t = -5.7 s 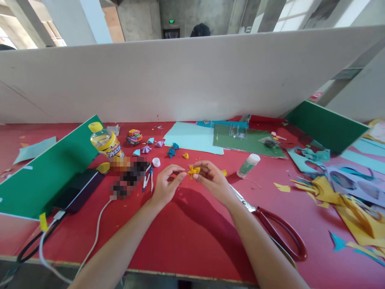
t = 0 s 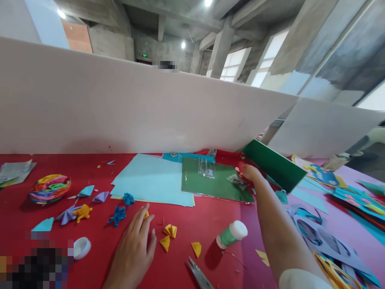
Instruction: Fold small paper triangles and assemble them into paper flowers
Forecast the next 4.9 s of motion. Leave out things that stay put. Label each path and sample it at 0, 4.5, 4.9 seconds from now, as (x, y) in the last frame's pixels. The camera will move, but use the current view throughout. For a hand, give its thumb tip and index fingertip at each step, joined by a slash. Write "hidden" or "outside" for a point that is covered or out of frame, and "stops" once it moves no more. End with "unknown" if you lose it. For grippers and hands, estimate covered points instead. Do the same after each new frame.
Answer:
large scissors with red and yellow handles: (202, 280) outside outside
small pink paper disc: (238, 169) outside outside
left hand: (151, 230)/(152, 215) outside outside
right hand: (237, 166)/(238, 165) outside unknown

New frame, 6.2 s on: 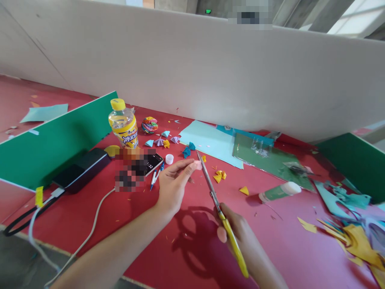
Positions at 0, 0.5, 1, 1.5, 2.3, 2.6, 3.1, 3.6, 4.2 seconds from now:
right hand: (217, 223)/(222, 227) (214, 228)/(217, 225) (219, 222)/(225, 227) (215, 229)/(217, 222) (215, 230)/(218, 226) (216, 231)/(219, 228) (214, 223)/(217, 223) (215, 230)/(213, 221) (218, 218)/(220, 227)

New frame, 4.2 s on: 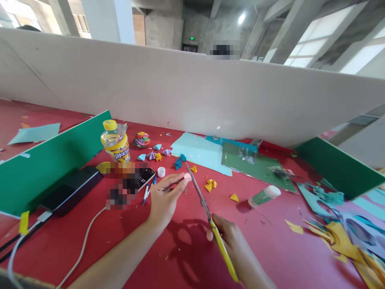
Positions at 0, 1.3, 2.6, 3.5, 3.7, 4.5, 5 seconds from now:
left hand: (186, 180)/(185, 173) (184, 180)/(181, 176) (185, 180)/(184, 175) (184, 179)/(183, 175) (185, 180)/(184, 176) (184, 178)/(183, 173) (184, 179)/(176, 183)
right hand: (210, 229)/(212, 238) (208, 245)/(206, 231) (206, 245)/(210, 237) (201, 240)/(208, 232) (201, 239)/(210, 233) (202, 239)/(207, 232) (205, 233)/(210, 232)

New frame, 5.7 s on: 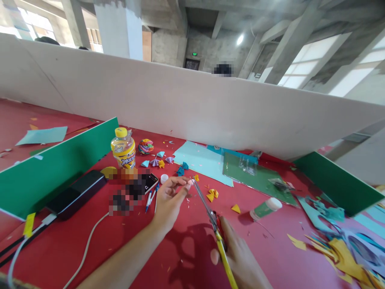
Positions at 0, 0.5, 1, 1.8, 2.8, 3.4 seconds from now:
left hand: (190, 184)/(185, 185) (189, 184)/(185, 184) (187, 184)/(173, 188) (189, 186)/(178, 191) (187, 184)/(177, 189) (185, 182)/(182, 186)
right hand: (210, 244)/(214, 231) (217, 235)/(216, 230) (212, 229)/(219, 236) (214, 236)/(216, 225) (213, 237)/(215, 227) (217, 230)/(219, 236)

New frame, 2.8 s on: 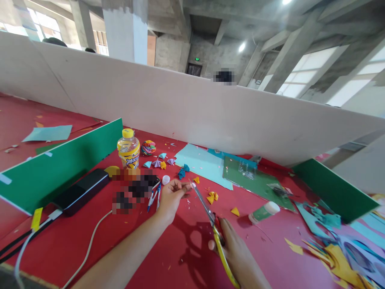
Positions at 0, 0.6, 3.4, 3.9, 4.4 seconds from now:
large scissors with red and yellow handles: (214, 224) (216, 223) (223, 221) stops
small pink paper disc: (193, 185) (196, 183) (196, 183) (209, 181) (212, 180)
left hand: (190, 185)/(180, 189) (188, 183)/(185, 186) (195, 183)/(193, 179) (211, 183)/(207, 179) (215, 183)/(213, 180)
right hand: (213, 237)/(215, 227) (217, 231)/(219, 236) (225, 235)/(208, 222) (224, 236)/(209, 225) (220, 238)/(210, 228)

